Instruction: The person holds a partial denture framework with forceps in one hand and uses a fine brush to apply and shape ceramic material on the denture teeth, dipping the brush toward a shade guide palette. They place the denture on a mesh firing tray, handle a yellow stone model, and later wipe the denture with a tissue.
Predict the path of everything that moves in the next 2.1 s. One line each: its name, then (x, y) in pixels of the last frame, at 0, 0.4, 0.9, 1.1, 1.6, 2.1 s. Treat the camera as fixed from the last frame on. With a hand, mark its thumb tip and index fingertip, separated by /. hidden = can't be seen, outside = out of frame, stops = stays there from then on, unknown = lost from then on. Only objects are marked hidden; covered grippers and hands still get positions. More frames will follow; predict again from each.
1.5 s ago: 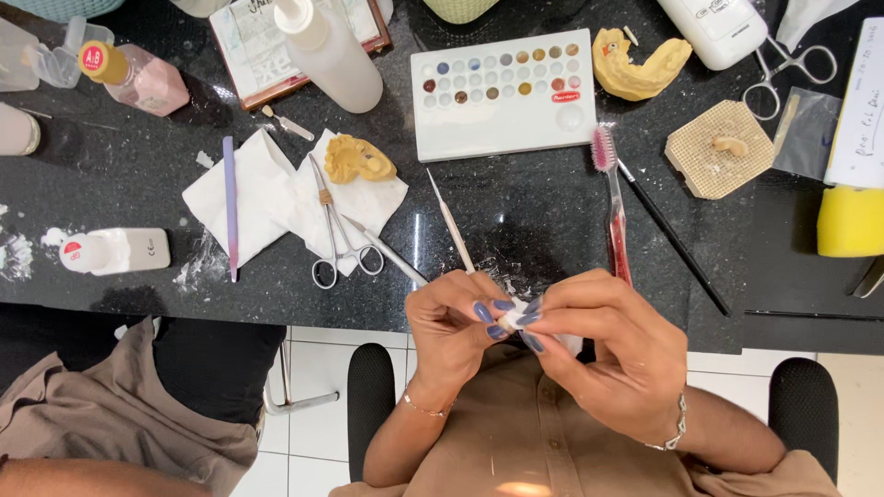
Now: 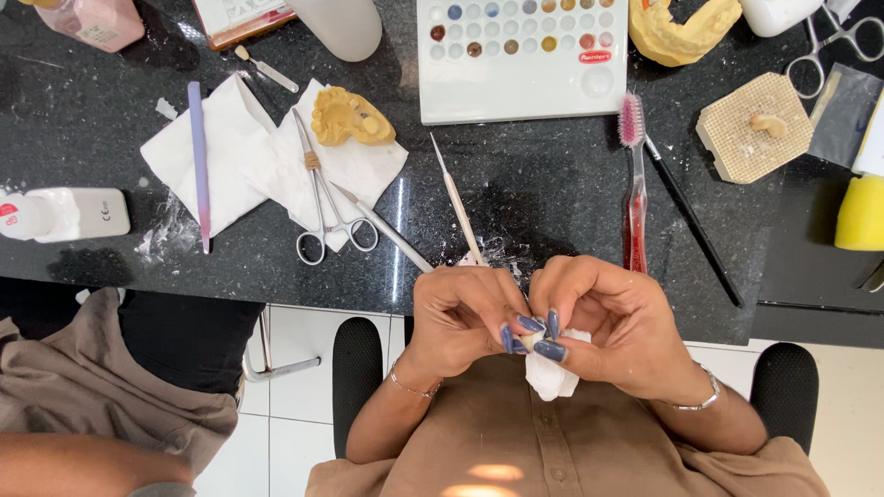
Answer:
left hand: (522, 347)/(500, 332) (522, 345)/(498, 331) (526, 343)/(508, 328) (526, 341)/(514, 324) (531, 346)/(517, 330) (534, 346)/(519, 329)
right hand: (547, 347)/(560, 323) (549, 346)/(560, 321) (558, 345)/(568, 314) (563, 347)/(575, 315) (561, 349)/(582, 311) (563, 350)/(580, 310)

